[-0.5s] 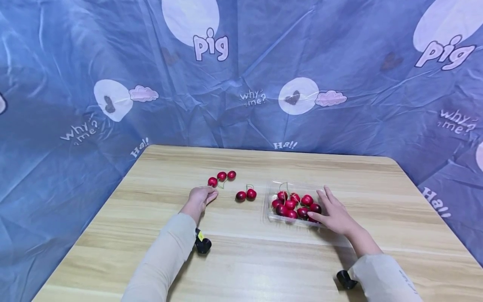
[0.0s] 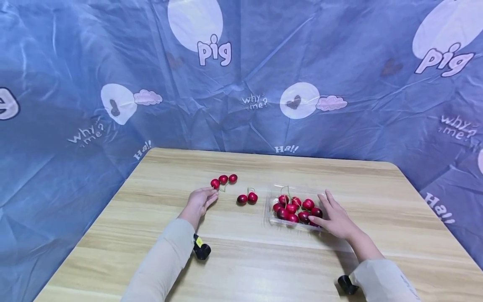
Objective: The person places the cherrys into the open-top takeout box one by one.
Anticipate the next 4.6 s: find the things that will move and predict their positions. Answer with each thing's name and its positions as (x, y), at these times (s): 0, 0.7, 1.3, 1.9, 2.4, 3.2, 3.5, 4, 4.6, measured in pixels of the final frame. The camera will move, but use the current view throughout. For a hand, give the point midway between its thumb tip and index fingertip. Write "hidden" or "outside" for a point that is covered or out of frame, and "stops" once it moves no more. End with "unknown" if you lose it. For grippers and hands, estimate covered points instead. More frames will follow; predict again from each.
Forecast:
single red cherry with stem: (215, 184) (229, 180) (247, 178) (268, 186) (278, 192) (290, 195) (295, 198) (296, 205) (296, 209)
left hand: (218, 191) (229, 188) (247, 188) (267, 195) (277, 201) (289, 202) (293, 205) (294, 208) (294, 209)

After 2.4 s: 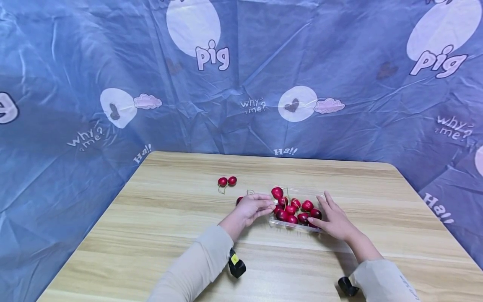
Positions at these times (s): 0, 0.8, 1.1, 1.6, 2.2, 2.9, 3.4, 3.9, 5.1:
single red cherry with stem: (277, 193) (289, 196) (294, 199) (295, 206) (295, 210) stops
left hand: (276, 202) (288, 203) (292, 206) (293, 209) (293, 210) (291, 205) (283, 201) (266, 196) (226, 196)

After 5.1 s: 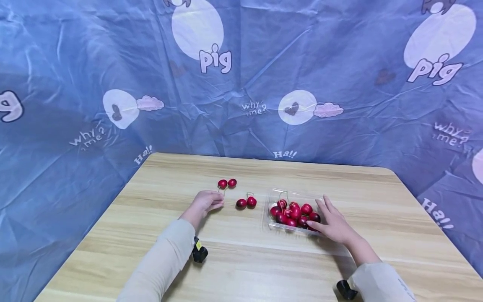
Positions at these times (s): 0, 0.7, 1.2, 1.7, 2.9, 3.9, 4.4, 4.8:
pair of red cherries with joined stems: (227, 184) (227, 184) (227, 184) (227, 182) (232, 182) (262, 183) (277, 188) (287, 193)
left hand: (226, 198) (223, 195) (223, 192) (224, 193) (231, 188) (257, 189) (271, 193) (281, 196)

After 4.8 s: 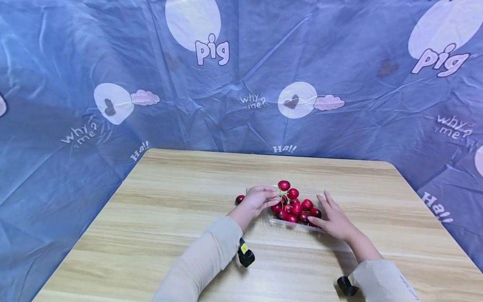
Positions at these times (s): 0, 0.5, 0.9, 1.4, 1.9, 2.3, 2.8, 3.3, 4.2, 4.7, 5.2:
pair of red cherries with joined stems: (288, 190) (294, 192) (296, 195) (299, 197) (300, 200) (304, 200) stops
left hand: (282, 193) (288, 195) (291, 196) (294, 197) (294, 201) (294, 201) (293, 195) (288, 188) (257, 181) (250, 183) (249, 185)

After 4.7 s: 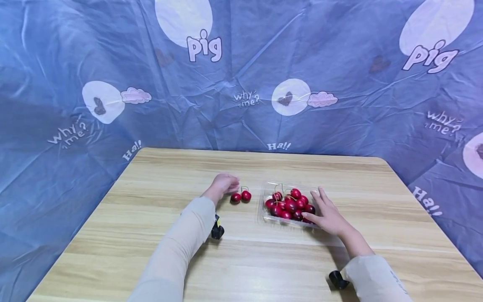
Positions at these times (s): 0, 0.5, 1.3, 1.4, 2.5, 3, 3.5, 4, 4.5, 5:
pair of red cherries with joined stems: (241, 197) (241, 197) (241, 198) (242, 198) (245, 194) (250, 190) (259, 194) (268, 197) (275, 201) (278, 206)
left hand: (244, 181) (244, 183) (247, 185) (247, 186) (247, 180) (251, 175) (260, 178) (271, 180) (279, 185) (283, 190)

